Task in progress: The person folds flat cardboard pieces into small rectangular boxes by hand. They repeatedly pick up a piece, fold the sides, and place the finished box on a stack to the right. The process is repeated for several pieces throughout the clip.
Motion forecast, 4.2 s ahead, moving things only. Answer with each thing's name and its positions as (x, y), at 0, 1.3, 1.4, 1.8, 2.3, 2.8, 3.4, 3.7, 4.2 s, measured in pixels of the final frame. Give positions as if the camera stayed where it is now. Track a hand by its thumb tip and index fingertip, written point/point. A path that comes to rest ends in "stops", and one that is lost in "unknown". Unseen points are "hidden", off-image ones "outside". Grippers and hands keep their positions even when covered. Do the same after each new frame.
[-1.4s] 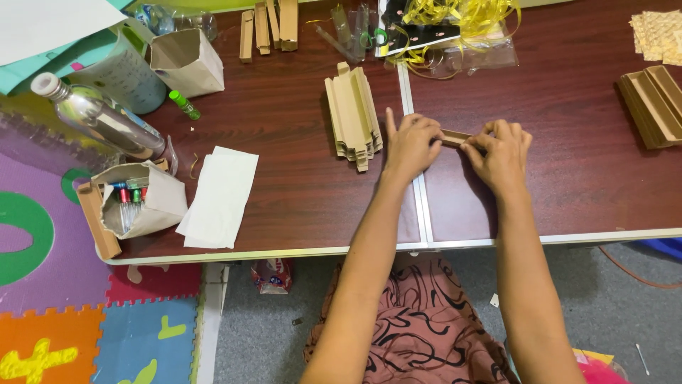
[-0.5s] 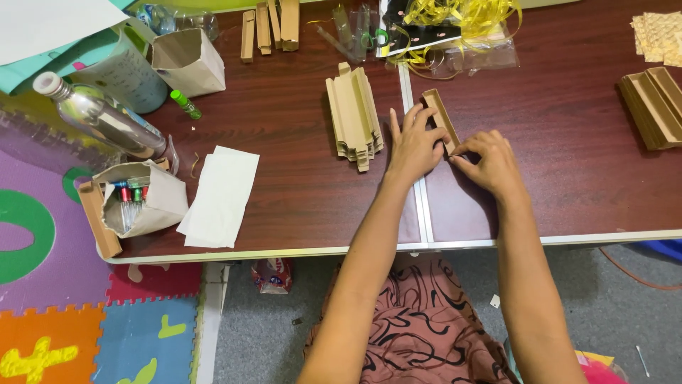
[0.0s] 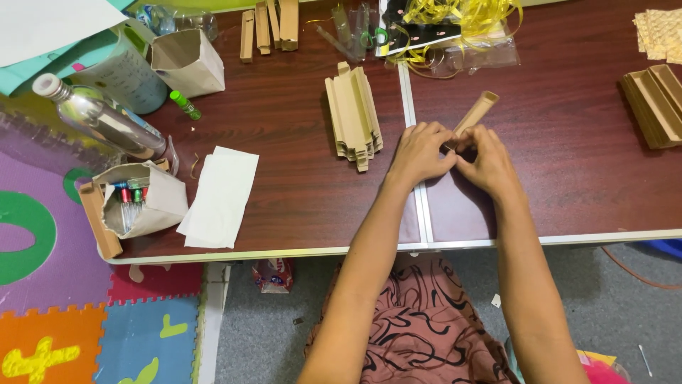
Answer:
narrow brown cardboard box: (471, 118) (460, 141) (457, 141) (435, 133) (452, 118) (466, 118) (492, 139) (459, 142) (457, 139)
right hand: (455, 161)/(463, 142) (464, 150)/(469, 148) (466, 150)/(471, 148) (460, 152)/(468, 152) (457, 157)/(461, 153) (457, 158)/(456, 147) (462, 150)/(464, 145) stops

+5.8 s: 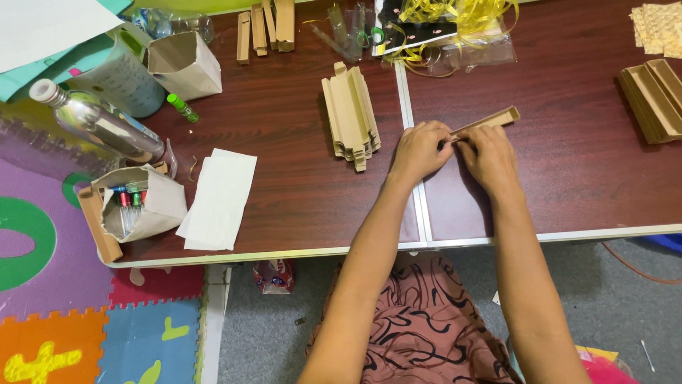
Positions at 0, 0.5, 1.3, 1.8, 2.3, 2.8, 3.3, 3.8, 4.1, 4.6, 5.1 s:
narrow brown cardboard box: (484, 125) (456, 139) (429, 136) (426, 130) (450, 112) (475, 116) (456, 139) (455, 136) (454, 139) (440, 120) (473, 117)
left hand: (449, 146)/(449, 145) (447, 150)/(444, 147) (451, 147)/(452, 145) (449, 148)/(451, 144) (447, 145)/(454, 140) (451, 148)/(452, 143) (441, 144)/(441, 142) (434, 141)/(435, 136) (446, 144)/(448, 143) (442, 144)/(449, 137) (454, 148)/(454, 141)
right hand: (460, 147)/(460, 139) (458, 149)/(463, 145) (460, 150)/(465, 146) (459, 150)/(462, 148) (456, 152)/(459, 148) (464, 153)/(465, 141) (466, 146)/(471, 143) (471, 146)/(475, 144) (462, 149)/(469, 148) (451, 158)/(458, 154) (459, 156)/(461, 138)

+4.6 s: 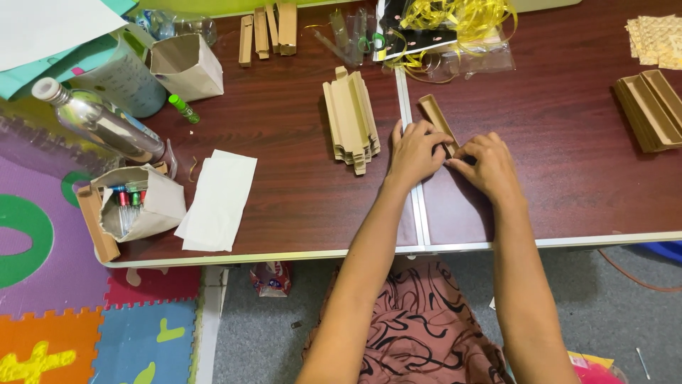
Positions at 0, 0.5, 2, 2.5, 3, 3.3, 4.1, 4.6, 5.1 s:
narrow brown cardboard box: (440, 126) (474, 123) (457, 122) (456, 145) (452, 144) (434, 136) (667, 88) (652, 108) (652, 108)
left hand: (442, 149)/(449, 143) (454, 154)/(454, 146) (448, 140)/(448, 141) (441, 151)/(445, 149) (431, 145)/(434, 143) (441, 149)/(443, 149) (444, 139)/(447, 124) (443, 140)/(447, 130) (444, 142)/(447, 134)
right hand: (450, 163)/(458, 159) (459, 162)/(461, 143) (442, 167)/(452, 158) (460, 154)/(462, 149) (461, 153)/(470, 152) (455, 158)/(463, 156) (667, 131)/(673, 134) outside unknown

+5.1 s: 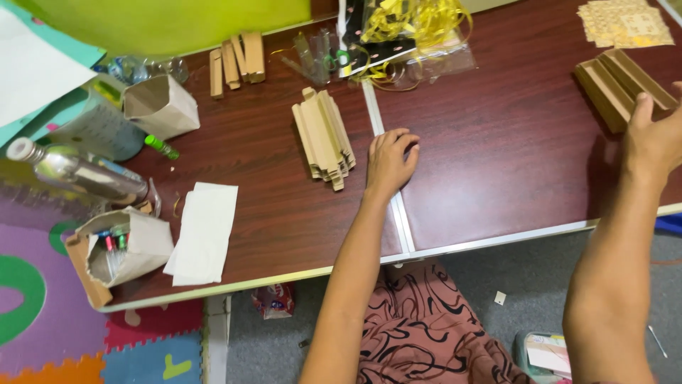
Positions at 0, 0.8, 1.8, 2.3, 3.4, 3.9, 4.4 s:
brown cardboard box blank with end tabs: (322, 133) (324, 122) (328, 106) (432, 124) (432, 133) (430, 136) (429, 142)
left hand: (415, 148)/(417, 139) (419, 143)/(420, 135) (413, 143)/(416, 135) (394, 143)/(382, 110) (405, 151)/(410, 144) stops

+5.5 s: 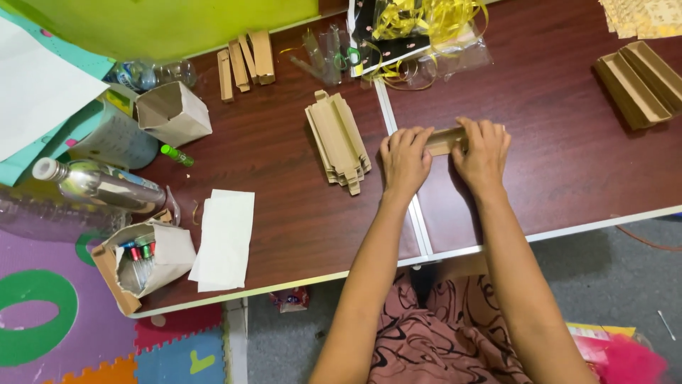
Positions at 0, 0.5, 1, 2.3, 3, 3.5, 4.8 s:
brown cardboard box blank with end tabs: (444, 142) (449, 142) (449, 149) (449, 151) (451, 152) (451, 148) (455, 179)
left hand: (426, 154)/(432, 134) (432, 156)/(442, 144) (437, 154)/(441, 151) (437, 158)/(437, 158) (437, 157)/(439, 153) (436, 156)/(436, 149) (449, 168)/(451, 142)
right hand: (458, 149)/(460, 126) (455, 144)/(453, 142) (453, 153)/(453, 149) (457, 148)/(458, 143) (461, 151)/(462, 146) (470, 136)/(479, 135) (458, 145)/(458, 140)

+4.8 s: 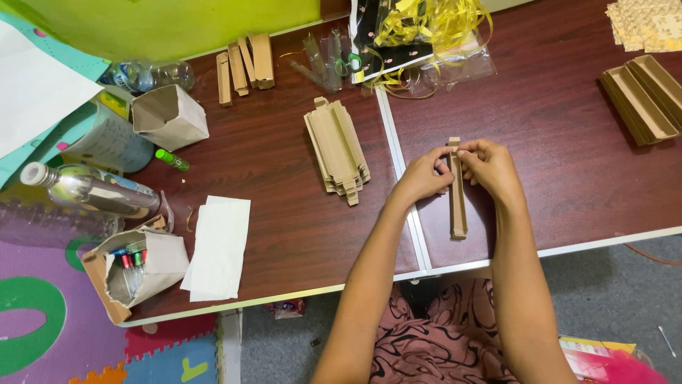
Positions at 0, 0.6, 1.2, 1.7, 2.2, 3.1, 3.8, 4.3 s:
brown cardboard box blank with end tabs: (457, 190) (456, 194) (457, 197) (466, 196) (481, 151) (452, 181) (455, 186) (452, 192)
right hand: (461, 155)/(460, 149) (461, 154)/(459, 151) (456, 160)/(456, 154) (447, 169)/(455, 150) (457, 165)/(460, 149) (457, 162)/(458, 144) (458, 163)/(457, 145) (455, 158)/(457, 152)

